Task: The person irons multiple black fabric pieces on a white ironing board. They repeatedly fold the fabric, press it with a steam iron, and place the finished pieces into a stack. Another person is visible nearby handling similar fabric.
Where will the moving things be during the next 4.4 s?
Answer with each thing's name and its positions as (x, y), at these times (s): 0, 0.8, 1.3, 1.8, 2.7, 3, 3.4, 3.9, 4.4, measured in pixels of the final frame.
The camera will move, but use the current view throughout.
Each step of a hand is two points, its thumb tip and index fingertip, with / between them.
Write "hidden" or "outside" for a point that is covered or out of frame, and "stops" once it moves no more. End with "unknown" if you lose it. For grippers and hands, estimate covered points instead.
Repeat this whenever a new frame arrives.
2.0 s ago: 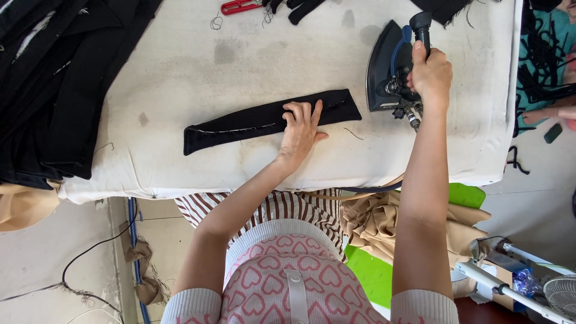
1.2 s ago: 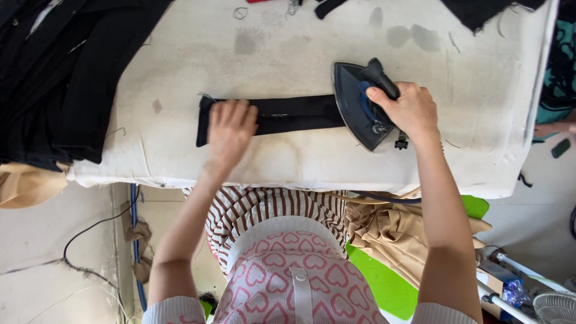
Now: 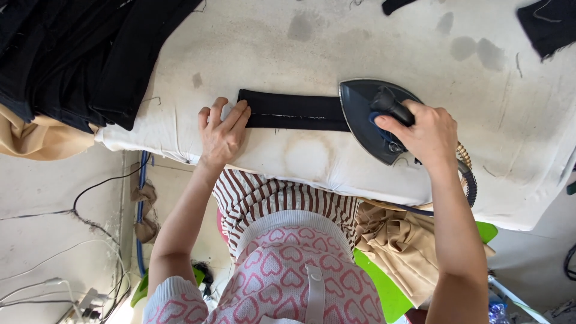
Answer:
dark blue steam iron: (380, 119) (274, 106) (265, 102) (263, 100) (317, 112) (322, 112) (393, 119) (452, 95) (480, 83)
black fabric strip: (317, 113) (328, 114) stops
left hand: (241, 112)/(249, 109) (224, 114)/(238, 119) (133, 140)/(124, 131) (127, 136)/(104, 127) (128, 130)/(118, 124) (126, 132)/(120, 126) (124, 133)/(121, 126) (155, 144)/(128, 131) (268, 105)/(262, 85)
right hand: (379, 117)/(404, 122) (263, 105)/(299, 102) (244, 99)/(281, 95) (243, 95)/(284, 98) (307, 102)/(338, 114) (316, 97)/(346, 115) (396, 106)/(411, 129) (469, 65)/(479, 101) (524, 42)/(515, 75)

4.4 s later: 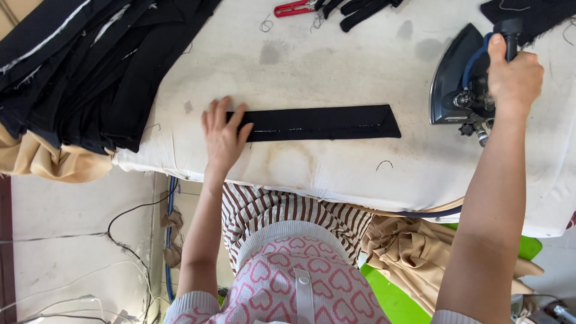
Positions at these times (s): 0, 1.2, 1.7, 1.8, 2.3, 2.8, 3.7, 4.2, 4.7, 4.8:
dark blue steam iron: (464, 81) (465, 82) (458, 85) (461, 85) (464, 82) (461, 85) (462, 86) (405, 59) (370, 77) (356, 86)
black fabric strip: hidden outside outside outside outside outside (316, 88) (322, 92) (311, 102) (310, 102)
left hand: (250, 121)/(243, 105) (66, 26)/outside (371, 39)/(388, 22) (411, 33)/(426, 21) (465, 11)/(466, 7) outside (367, 117)/(372, 91) (301, 140)/(299, 115) (262, 149)/(263, 135) (258, 146)/(260, 136)
right hand: (497, 36)/(500, 69) (502, 35)/(513, 66) (496, 42)/(493, 68) (495, 43)/(492, 70) (493, 39)/(482, 73) (479, 44)/(483, 68) (488, 62)/(488, 88) (410, 25)/(428, 51) (365, 56)/(390, 71) (349, 69)/(375, 80)

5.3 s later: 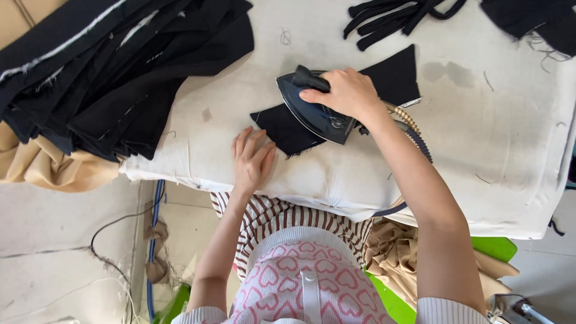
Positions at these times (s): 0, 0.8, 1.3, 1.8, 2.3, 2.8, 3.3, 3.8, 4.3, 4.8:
dark blue steam iron: (315, 106) (286, 125) (438, 120) (456, 121) stops
black fabric strip: (340, 103) (357, 98) (357, 98) (368, 89) (361, 108) (320, 223) (334, 180) (321, 129) stops
left hand: (271, 148)/(272, 145) (202, 157)/(217, 152) (243, 154)/(244, 146) (322, 139)/(323, 135) (312, 166)/(312, 165) (328, 233)/(343, 195) (292, 184)/(294, 179) (281, 130)/(283, 114) (274, 120)/(267, 126) (314, 136)/(326, 127)
right hand: (303, 93)/(330, 100) (269, 118)/(296, 121) (461, 89)/(462, 118) (503, 91)/(503, 96) (367, 132)/(350, 127) (343, 215)/(343, 215) (383, 195)/(382, 185) (371, 124)/(366, 111) (373, 120)/(371, 122) (370, 129)/(376, 132)

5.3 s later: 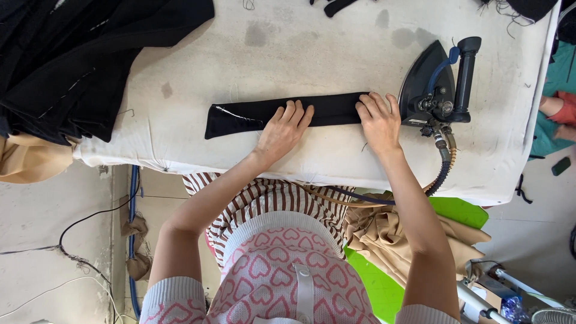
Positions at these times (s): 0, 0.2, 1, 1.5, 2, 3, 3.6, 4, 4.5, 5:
dark blue steam iron: (431, 86) (431, 86) (431, 86) (430, 84) (377, 97) (338, 106) (300, 109) (274, 111) (235, 106) (231, 105)
black fabric strip: (297, 113) (292, 114) (287, 112) (290, 112) (289, 113) (289, 109) (286, 111) (288, 112) (284, 111) (284, 111)
left hand: (300, 122)/(309, 109) (311, 126)/(312, 111) (345, 127)/(352, 102) (345, 129)/(352, 99) (320, 135)/(327, 109) (223, 111)/(226, 111) (211, 108)/(209, 100) (211, 112)/(198, 111) (149, 130)/(142, 136) (115, 137)/(110, 145)
right hand: (360, 104)/(357, 105) (362, 110)/(357, 105) (365, 120)/(359, 105) (459, 56)/(452, 80) (378, 76)/(394, 95) (332, 102)/(355, 107) (287, 106)/(315, 107) (258, 114)/(285, 110) (209, 110)/(240, 103) (206, 108)/(239, 105)

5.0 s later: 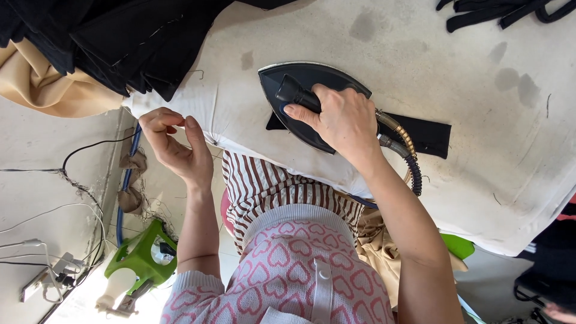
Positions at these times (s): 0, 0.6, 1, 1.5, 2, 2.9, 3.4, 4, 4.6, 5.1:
dark blue steam iron: (309, 103) (309, 104) (356, 121) (406, 135) (488, 137) (504, 129) (499, 132) (512, 139) stops
black fabric strip: (360, 129) (360, 129) (360, 129) (360, 129) (374, 131) hidden hidden hidden hidden hidden
left hand: (186, 113)/(179, 121) (198, 127)/(196, 134) (192, 129)/(193, 132) (222, 126)/(224, 128) (292, 105)/(288, 87) unknown
right hand: (289, 105)/(322, 110) (298, 101)/(325, 100) (351, 118)/(373, 126) (411, 125)/(422, 143) (525, 112)/(514, 141) (561, 103)/(532, 130) (557, 105)/(530, 126) (571, 112)/(535, 127) stops

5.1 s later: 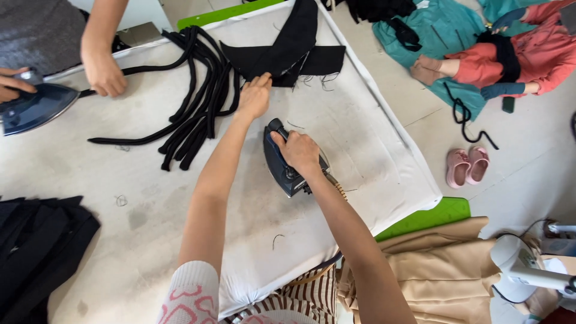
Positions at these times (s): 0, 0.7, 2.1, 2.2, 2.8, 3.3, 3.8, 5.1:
dark blue steam iron: (288, 160) (288, 161) (202, 198) (194, 212) (143, 266) (134, 281) (220, 193) (241, 186)
black fabric strip with frayed edge: (288, 45) (187, 223) (141, 251) (137, 253) (128, 247) (128, 247) (128, 247) (168, 245)
left hand: (263, 96)/(270, 82) (174, 297)/(171, 291) (167, 298)/(168, 289) (164, 300)/(165, 293) outside outside outside/(132, 322) (161, 307)/(163, 297)
right hand: (273, 131)/(291, 143) (279, 130)/(293, 139) (187, 190)/(213, 188) (181, 210)/(204, 202) (126, 271)/(153, 256) (108, 307)/(145, 275) (204, 175)/(230, 176) (228, 172)/(254, 176)

